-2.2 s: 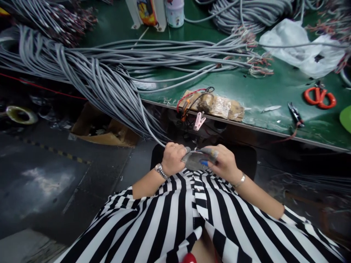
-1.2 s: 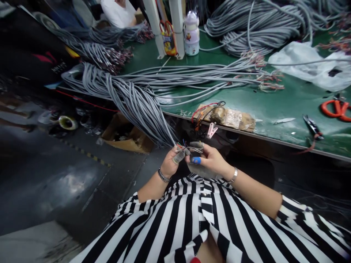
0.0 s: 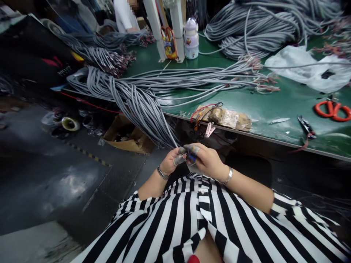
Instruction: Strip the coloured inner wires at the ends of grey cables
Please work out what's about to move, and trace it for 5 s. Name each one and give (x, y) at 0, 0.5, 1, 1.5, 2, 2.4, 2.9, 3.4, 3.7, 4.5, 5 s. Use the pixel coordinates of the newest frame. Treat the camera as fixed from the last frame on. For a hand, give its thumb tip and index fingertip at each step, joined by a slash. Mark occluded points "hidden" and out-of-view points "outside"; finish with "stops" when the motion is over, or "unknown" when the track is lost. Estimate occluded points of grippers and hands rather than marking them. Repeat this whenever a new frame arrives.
grey cable with coloured inner wires: (173, 139) (170, 138) (171, 139) (174, 140) (174, 141) (173, 143) (171, 140) (175, 139) (174, 141) (168, 145) (169, 140)
left hand: (185, 157)/(187, 158) (195, 166)/(199, 163) (202, 143)/(203, 139) (205, 146)/(206, 142) (205, 149)/(206, 146) (199, 162)/(201, 159) (199, 148)/(201, 145) (205, 145)/(205, 141) (203, 149)/(205, 146) (194, 162)/(197, 157) (189, 164)/(193, 162)
right hand: (195, 157)/(186, 151) (223, 142)/(224, 151) (213, 128)/(210, 137) (215, 122)/(210, 134) (218, 122)/(211, 134) (219, 127)/(213, 137) (212, 125)/(209, 134) (216, 120)/(207, 131) (221, 121)/(210, 133) (208, 161)/(208, 161) (203, 153)/(202, 148)

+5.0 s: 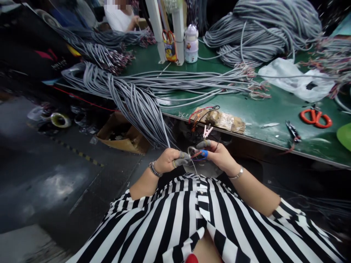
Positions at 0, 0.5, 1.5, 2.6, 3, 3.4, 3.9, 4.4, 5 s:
left hand: (186, 163)/(190, 161) (189, 167)/(184, 168) (175, 147)/(177, 150) (198, 142)/(199, 140) (202, 144)/(202, 143) (196, 153)/(199, 152) (193, 152)/(195, 149) (199, 142)/(199, 141) (203, 141)/(203, 142)
right hand: (200, 153)/(199, 147) (196, 161)/(191, 155) (188, 149)/(183, 139) (212, 124)/(208, 135) (212, 122)/(207, 133) (219, 127)/(209, 136) (213, 126)/(205, 135) (213, 124)/(205, 135) (212, 123)/(207, 135)

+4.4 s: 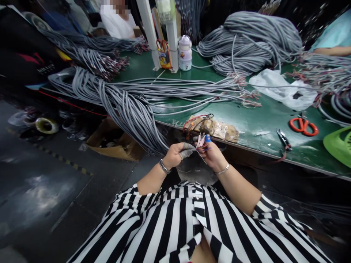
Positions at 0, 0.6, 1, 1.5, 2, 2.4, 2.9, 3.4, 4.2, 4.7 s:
grey cable with coloured inner wires: (164, 144) (165, 144) (163, 145) (160, 145) (170, 160) (170, 160) (170, 160) hidden hidden hidden
grey cable with coloured inner wires: hidden hidden hidden hidden hidden (233, 95) (171, 128) (166, 135) (163, 136) (166, 139)
left hand: (193, 152)/(194, 150) (197, 152)/(197, 152) (191, 163)/(192, 162) (182, 162)/(186, 155) (188, 117)/(186, 114) (240, 103)/(231, 102) (202, 153)/(199, 155) (183, 155)/(185, 158) (177, 165)/(176, 171) (182, 172)/(183, 172)
right hand: (207, 134)/(199, 144) (206, 133)/(201, 144) (215, 135)/(204, 146) (209, 148)/(206, 154) (217, 163)/(217, 167) (223, 165)/(222, 169) (228, 165)/(226, 168) (196, 163)/(194, 158) (181, 156)/(183, 151) (186, 161)/(188, 158)

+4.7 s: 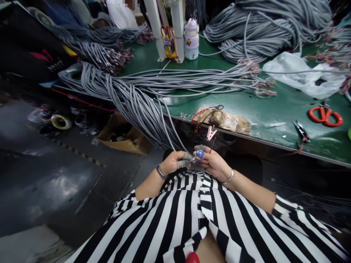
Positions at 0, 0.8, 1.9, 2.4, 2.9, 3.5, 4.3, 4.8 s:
grey cable with coloured inner wires: (175, 131) (176, 128) (174, 122) (175, 123) (176, 125) (176, 129) (174, 124) (176, 127)
left hand: (192, 164)/(192, 164) (195, 159)/(200, 157) (202, 143)/(204, 138) (205, 146)/(206, 143) (201, 155)/(204, 149) (194, 158)/(197, 156) (203, 143)/(204, 143) (201, 156)/(201, 157)

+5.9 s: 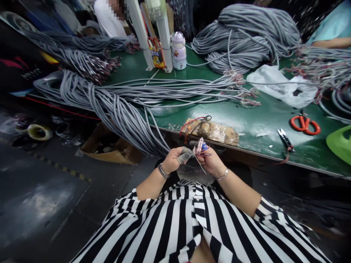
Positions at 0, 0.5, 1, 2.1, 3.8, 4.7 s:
grey cable with coloured inner wires: (161, 135) (161, 136) (162, 136) (161, 136) (176, 161) hidden
grey cable with coloured inner wires: hidden hidden hidden hidden (156, 106) (161, 134)
left hand: (190, 155)/(191, 157) (191, 154)/(192, 157) (193, 157)/(192, 161) (190, 156)/(191, 156) (177, 117)/(179, 109) (204, 164)/(205, 160)
right hand: (199, 144)/(197, 152) (204, 138)/(197, 149) (208, 138)/(197, 148) unknown

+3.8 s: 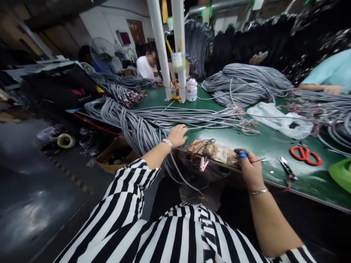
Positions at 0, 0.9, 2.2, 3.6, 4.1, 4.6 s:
grey cable with coloured inner wires: (170, 128) (174, 148) (175, 161) (173, 156) (173, 153) (174, 156)
left hand: (186, 137)/(188, 131) (206, 176)/(207, 174) (191, 193)/(197, 189) (188, 184)/(190, 185) (195, 180)/(194, 181) (194, 185)/(193, 185)
right hand: (240, 153)/(235, 153) (237, 153)/(234, 151) (204, 188)/(206, 193) (211, 177)/(208, 179) (201, 175)/(202, 177) (207, 175)/(209, 179)

